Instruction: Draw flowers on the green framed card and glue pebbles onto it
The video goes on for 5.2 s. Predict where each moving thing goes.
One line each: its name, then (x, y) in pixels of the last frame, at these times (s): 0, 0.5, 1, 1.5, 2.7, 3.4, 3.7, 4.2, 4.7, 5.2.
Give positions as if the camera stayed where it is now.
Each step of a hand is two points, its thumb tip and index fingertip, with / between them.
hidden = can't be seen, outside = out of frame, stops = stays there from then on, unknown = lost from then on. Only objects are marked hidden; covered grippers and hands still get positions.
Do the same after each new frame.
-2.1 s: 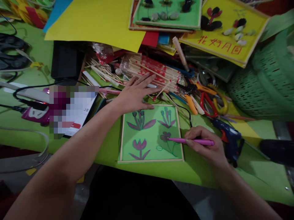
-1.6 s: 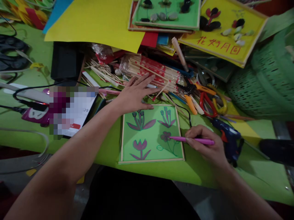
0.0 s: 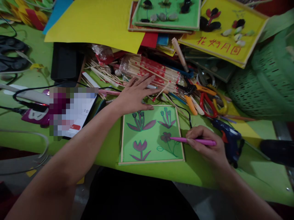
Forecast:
green framed card with drawn flowers: (152, 134) (152, 134) (152, 134) (152, 134) (154, 133) (154, 135) (156, 139) (160, 148) (158, 150) (179, 162)
pink marker pen: (193, 141) (193, 142) (192, 143) (192, 142) (196, 133) (196, 127) (200, 128) (215, 129) (220, 141) (240, 142)
left hand: (151, 107)/(161, 89) (151, 107)/(161, 89) (151, 107)/(161, 89) (151, 106)/(161, 89) (149, 103)/(150, 98) (134, 106)/(133, 103) (138, 106)/(136, 96) unknown
right hand: (187, 139)/(191, 141) (188, 141)/(191, 141) (187, 141)/(190, 141) (187, 141)/(190, 141) (192, 129)/(189, 120) (194, 126)/(191, 115) (196, 128)/(193, 117) (203, 132)/(200, 122) (201, 140)/(208, 131) (214, 137)/(232, 133)

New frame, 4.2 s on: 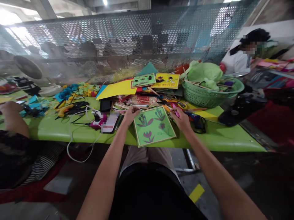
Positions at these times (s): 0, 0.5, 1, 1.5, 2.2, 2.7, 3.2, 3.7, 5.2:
green framed card with drawn flowers: (153, 126) (151, 124) (155, 117) (152, 118) stops
pink marker pen: (176, 112) (177, 114) (184, 111) (180, 110) (188, 125) (178, 130) (181, 132) stops
right hand: (171, 114)/(170, 112) (169, 116)/(172, 112) (174, 113)/(181, 109) (170, 112)/(176, 109) (185, 131)/(194, 119) (178, 132)/(176, 128) (179, 133)/(178, 130) stops

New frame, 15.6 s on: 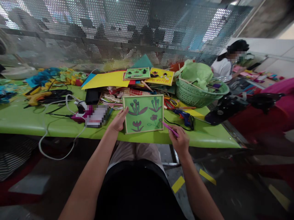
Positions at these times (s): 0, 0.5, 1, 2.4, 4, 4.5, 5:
green framed card with drawn flowers: (143, 114) (143, 114) (144, 114) (144, 114) hidden (142, 105) (144, 99)
pink marker pen: (170, 129) (170, 129) (170, 129) (170, 128) (161, 102) (153, 95) (159, 89)
right hand: (170, 130)/(168, 128) (169, 130)/(167, 128) (171, 130)/(168, 127) (170, 130)/(168, 127) (162, 103)/(161, 101) (155, 96)/(154, 94) (160, 92)/(160, 90)

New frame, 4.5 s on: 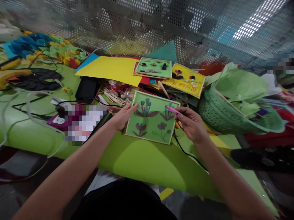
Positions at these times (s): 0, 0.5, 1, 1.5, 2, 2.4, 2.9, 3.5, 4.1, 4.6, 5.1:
green framed card with drawn flowers: (152, 117) (158, 113) (153, 109) (152, 113) (152, 115) (154, 113) (151, 113) stops
pink marker pen: (175, 112) (185, 103) (168, 119) (167, 121) (170, 119) (170, 127) (166, 130) stops
left hand: (134, 103)/(135, 99) (131, 100)/(138, 104) (139, 110)/(141, 110) (132, 113)/(132, 111) (132, 122)/(132, 118) (128, 122)/(127, 120) (127, 124)/(126, 122) stops
right hand: (177, 115)/(175, 111) (186, 109)/(185, 105) (171, 123)/(171, 117) (169, 123)/(168, 119) (170, 121)/(167, 117) (170, 128)/(167, 124) (165, 131)/(161, 128) stops

